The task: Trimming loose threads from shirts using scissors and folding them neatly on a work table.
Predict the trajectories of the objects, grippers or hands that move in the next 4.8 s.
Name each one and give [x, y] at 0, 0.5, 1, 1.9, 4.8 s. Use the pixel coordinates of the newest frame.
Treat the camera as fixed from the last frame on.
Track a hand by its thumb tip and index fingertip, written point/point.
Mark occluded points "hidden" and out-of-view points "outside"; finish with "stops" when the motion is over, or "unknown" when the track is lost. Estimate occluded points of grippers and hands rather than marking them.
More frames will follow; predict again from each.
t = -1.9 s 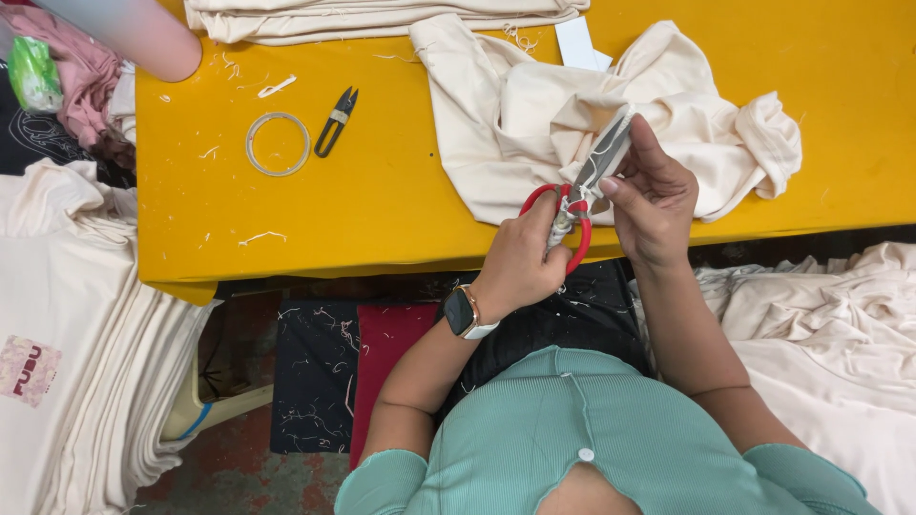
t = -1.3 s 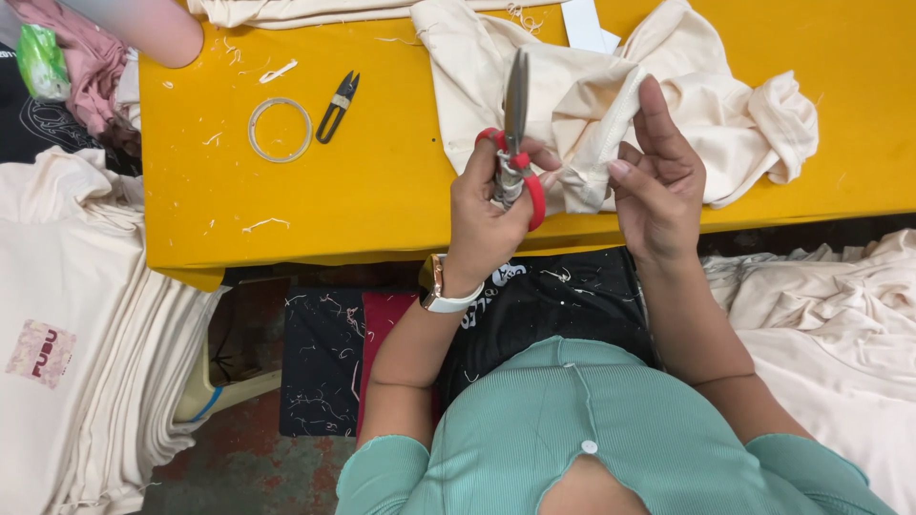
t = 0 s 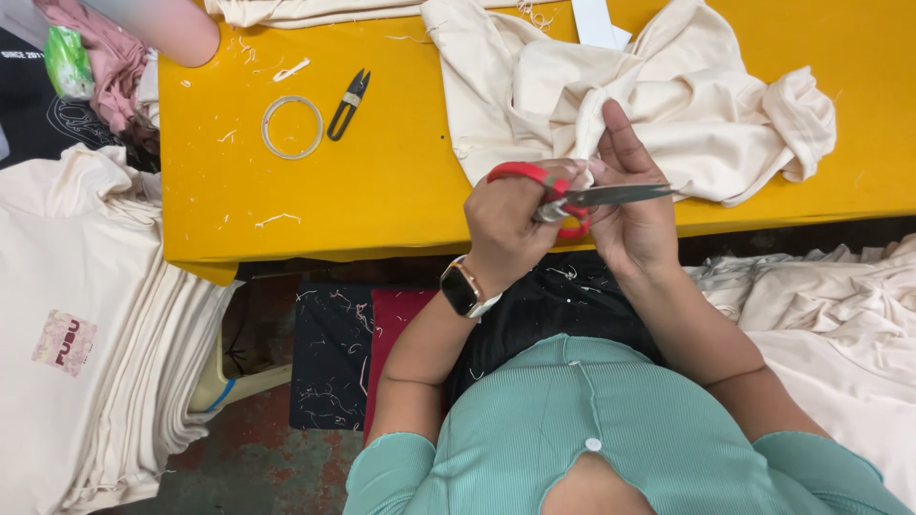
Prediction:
red-handled scissors: [570, 199] [544, 161] [490, 191] [200, 140] hidden
cream T-shirt: [633, 107] [633, 101] [631, 102] [548, 113] [575, 62]
left hand: [575, 185]/[568, 177] [554, 174]/[547, 157] [459, 204]/[468, 181] [265, 156]/[224, 145] [473, 96]/[468, 106]
right hand: [595, 163]/[612, 109] [591, 166]/[608, 111] [596, 155]/[617, 93] [810, 88]/[814, 65] [798, 147]/[812, 120]

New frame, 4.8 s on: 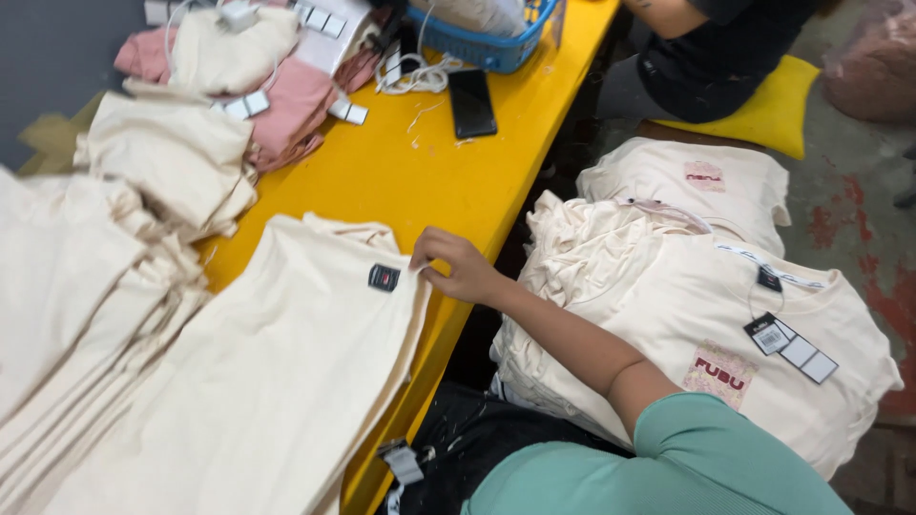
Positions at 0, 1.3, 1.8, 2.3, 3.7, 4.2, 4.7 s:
cream T-shirt: [250, 386] [276, 429] [308, 389] [287, 423] [272, 417] stops
left hand: [209, 475]/[211, 488] outside outside outside outside outside outside
right hand: [424, 272]/[407, 263] [462, 292]/[448, 297] unknown

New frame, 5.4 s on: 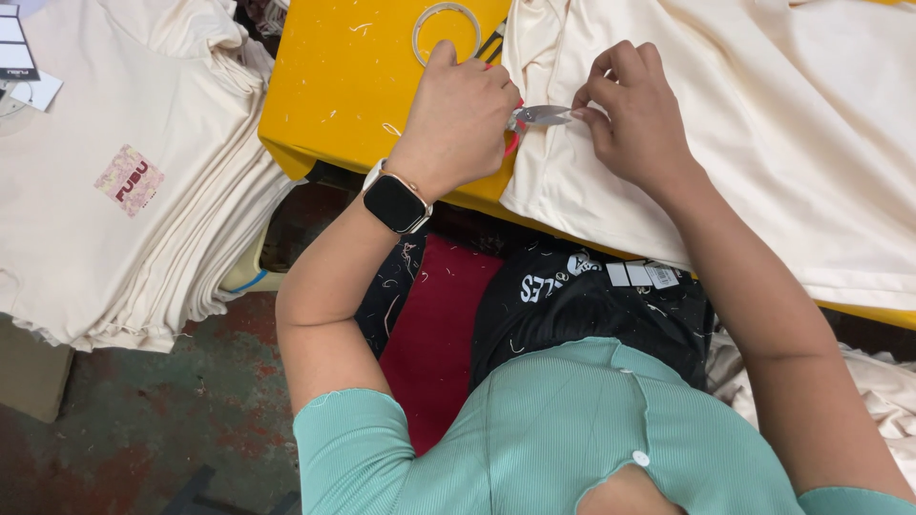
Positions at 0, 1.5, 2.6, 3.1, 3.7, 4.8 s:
red-handled scissors: [520, 117] [536, 111] [510, 140] [478, 156] [499, 152] [416, 93]
cream T-shirt: [730, 140] [718, 137] [711, 141] [711, 143] [702, 154] [764, 161]
left hand: [491, 119]/[492, 120] [544, 142]/[524, 125] [514, 175]/[499, 146] [461, 180]/[455, 163] [484, 161]/[472, 161] [509, 183]/[493, 173]
right hand: [583, 106]/[580, 106] [560, 144]/[556, 139] [545, 145]/[550, 147] [558, 134]/[559, 134] [561, 122]/[559, 125] [848, 247]/[882, 235]

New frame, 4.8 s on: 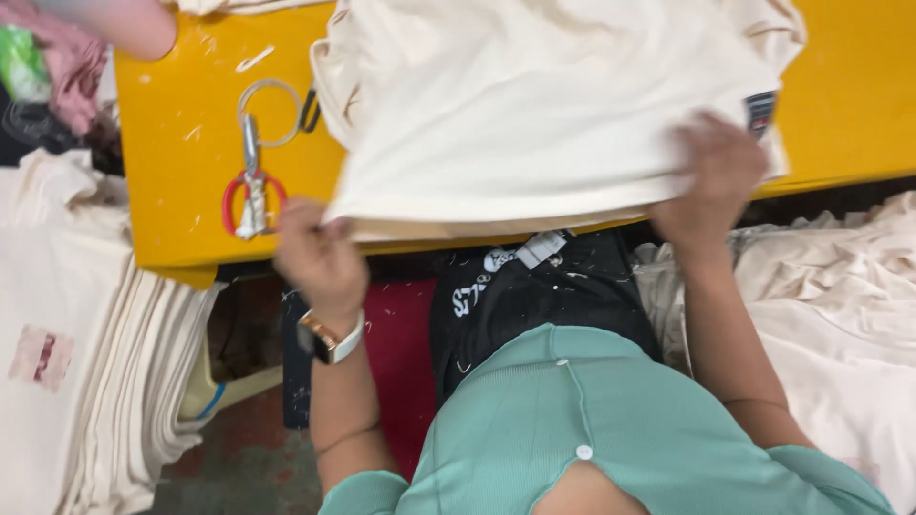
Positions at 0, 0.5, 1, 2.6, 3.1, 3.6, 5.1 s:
cream T-shirt: [551, 114] [553, 112] [536, 93] [524, 94] [530, 97] [562, 92] [552, 77]
left hand: [344, 223]/[332, 219] [314, 188]/[308, 182] [210, 157]/[209, 129] [338, 193]/[326, 132] [389, 212]/[371, 163] [334, 164]/[296, 133] [265, 60]/[261, 50]
right hand: [672, 153]/[687, 133] [802, 155]/[786, 144] [851, 116]/[826, 84] unknown

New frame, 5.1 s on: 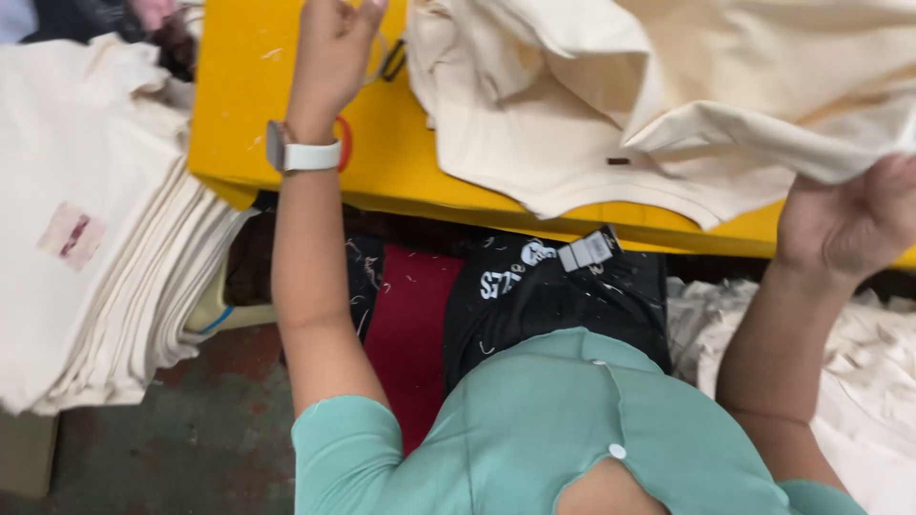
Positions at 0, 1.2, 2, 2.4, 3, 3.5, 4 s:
red-handled scissors: [343, 140] [568, 160] [615, 205] [630, 210] [624, 184] [604, 154] [616, 170]
left hand: [376, 2]/outside [585, 194]/[577, 149] [591, 233]/[597, 202] [599, 237]/[610, 207] [618, 217]/[621, 194] [623, 183]/[618, 151] [639, 197]/[626, 172]
right hand: [881, 163]/[909, 102] [696, 185]/[746, 124] [701, 189]/[760, 121] [698, 193]/[762, 125] [692, 188]/[751, 125] [679, 192]/[742, 125] [673, 193]/[725, 140]

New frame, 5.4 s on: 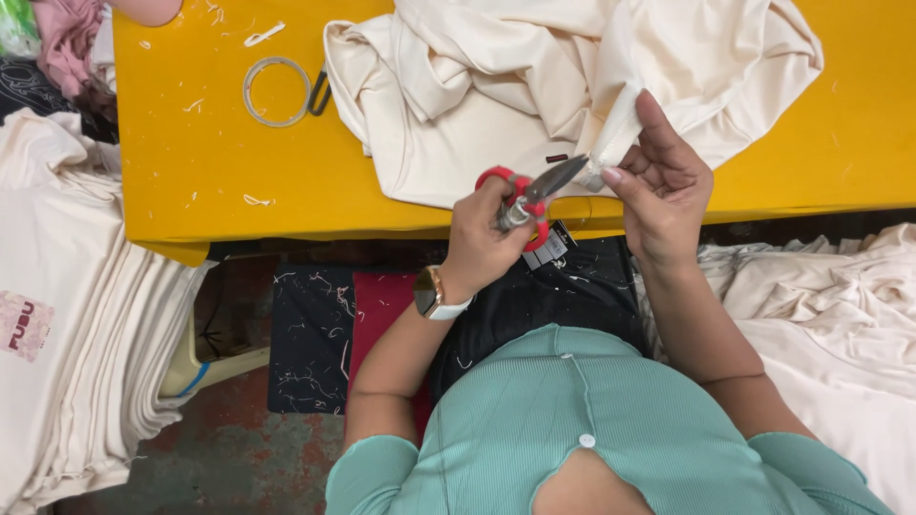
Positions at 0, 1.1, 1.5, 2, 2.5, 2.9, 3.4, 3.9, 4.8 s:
red-handled scissors: [527, 202] [575, 143] [588, 154] [527, 158] [521, 194] [526, 193] [546, 212] [552, 207] [557, 207]
left hand: [537, 215]/[526, 203] [581, 169]/[572, 147] [580, 174]/[570, 148] [528, 193]/[517, 158] [488, 218]/[498, 186] [496, 216]/[508, 186] [523, 247]/[529, 212] [531, 247]/[541, 205] [537, 249]/[549, 210]
right hand: [603, 174]/[643, 104] [591, 182]/[621, 117] [592, 183]/[620, 120] [602, 176]/[637, 106] [609, 171]/[644, 106] [608, 169]/[644, 106] [608, 173]/[657, 102] [601, 173]/[654, 107] [612, 164]/[650, 118]

